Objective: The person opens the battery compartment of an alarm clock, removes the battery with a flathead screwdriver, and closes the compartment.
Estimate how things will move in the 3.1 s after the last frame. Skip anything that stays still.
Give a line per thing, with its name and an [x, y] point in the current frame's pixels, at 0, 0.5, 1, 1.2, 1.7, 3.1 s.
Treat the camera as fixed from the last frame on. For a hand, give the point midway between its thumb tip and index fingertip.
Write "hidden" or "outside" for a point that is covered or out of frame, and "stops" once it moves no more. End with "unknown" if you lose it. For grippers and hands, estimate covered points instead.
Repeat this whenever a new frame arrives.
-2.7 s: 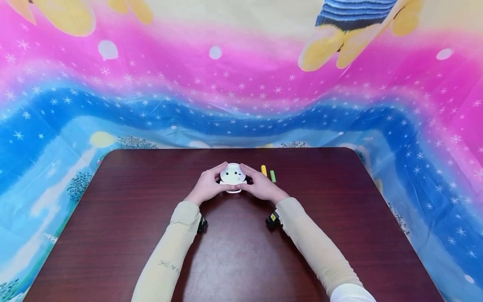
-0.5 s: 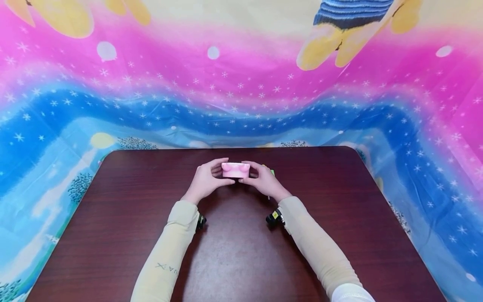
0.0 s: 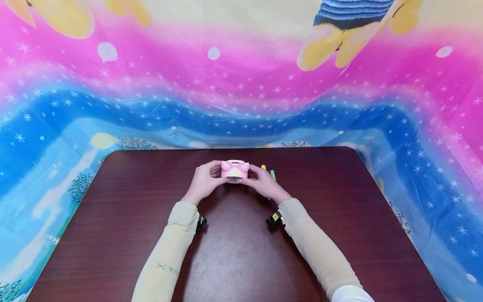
pink twin-bell alarm clock: [235, 172] [235, 175] [235, 176] [235, 177] [234, 178] [234, 182]

